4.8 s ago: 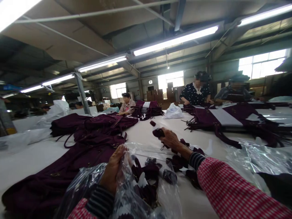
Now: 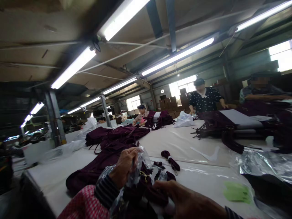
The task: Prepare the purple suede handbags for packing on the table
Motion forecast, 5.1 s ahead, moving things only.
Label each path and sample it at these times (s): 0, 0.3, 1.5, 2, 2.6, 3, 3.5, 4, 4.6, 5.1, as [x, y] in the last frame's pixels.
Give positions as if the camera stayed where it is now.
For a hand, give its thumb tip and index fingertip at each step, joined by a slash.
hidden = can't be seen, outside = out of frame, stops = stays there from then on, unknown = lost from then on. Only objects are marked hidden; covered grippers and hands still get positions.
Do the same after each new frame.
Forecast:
clear plastic bag of straps: [125, 192] [122, 194] [128, 191] [127, 186] [129, 183] [126, 185] [128, 189] [125, 193] [129, 194] [135, 189]
bunch of folded purple straps: [153, 196] [152, 183] hidden hidden hidden hidden hidden hidden hidden hidden
folded purple strap with white band: [171, 161] [171, 161] [171, 161] [170, 159] [166, 169] [173, 170] [183, 173] [185, 164] [191, 182] hidden
left hand: [144, 149]/[140, 155] [141, 175]/[141, 163] [145, 153]/[145, 157] [140, 162]/[139, 168] [140, 162]/[139, 168] [139, 163]/[138, 168] [139, 162]/[139, 167] [139, 162]/[138, 167] [135, 156]/[136, 161] [151, 140]/[149, 146]
right hand: outside/[153, 196] [166, 202]/[151, 176] [142, 173]/[139, 165] [164, 156]/[163, 155] [158, 167]/[157, 164] [169, 166]/[168, 164] [179, 178]/[179, 170] [181, 164]/[179, 158] [187, 180]/[181, 173] [137, 165]/[135, 164]

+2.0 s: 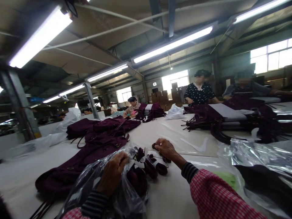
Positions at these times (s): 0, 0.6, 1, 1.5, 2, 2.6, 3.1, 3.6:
clear plastic bag of straps: [112, 186] [115, 182] [111, 185] [114, 189] [110, 194] [114, 196] [120, 195] [115, 184]
folded purple strap with white band: [162, 152] [157, 162] [164, 162] [174, 166] [177, 157] [184, 176] hidden hidden
left hand: [128, 157]/[128, 164] [129, 158]/[127, 163] [128, 158]/[127, 163] [128, 158]/[127, 163] [127, 157]/[127, 163] [123, 151]/[124, 157] [142, 133]/[140, 140] [129, 155]/[128, 158]
right hand: [156, 148]/[155, 147] [149, 160]/[147, 156] [160, 159]/[159, 157] [170, 170]/[170, 163] [174, 157]/[171, 151] [180, 173]/[173, 166] [125, 162]/[123, 160] [125, 164]/[124, 165]

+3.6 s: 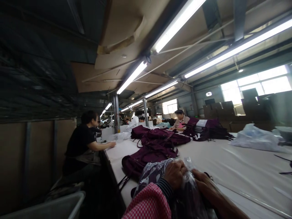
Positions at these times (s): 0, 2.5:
left hand: [187, 169]/[186, 171] [190, 170]/[193, 178]
right hand: [186, 174]/[183, 176] [215, 186]/[211, 184]

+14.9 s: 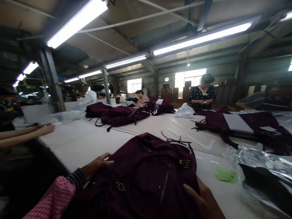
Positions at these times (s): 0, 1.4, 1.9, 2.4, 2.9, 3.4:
purple suede handbag stack: [144, 179] [161, 152] [161, 152] [163, 171] [162, 173] [160, 172]

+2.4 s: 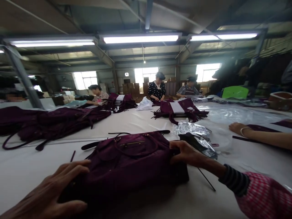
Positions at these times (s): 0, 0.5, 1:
left hand: [90, 197]/[93, 173] [125, 168]/[116, 174] [122, 179]/[116, 164]
right hand: [171, 162]/[176, 155] [169, 176]/[163, 155] [151, 171]/[157, 157]

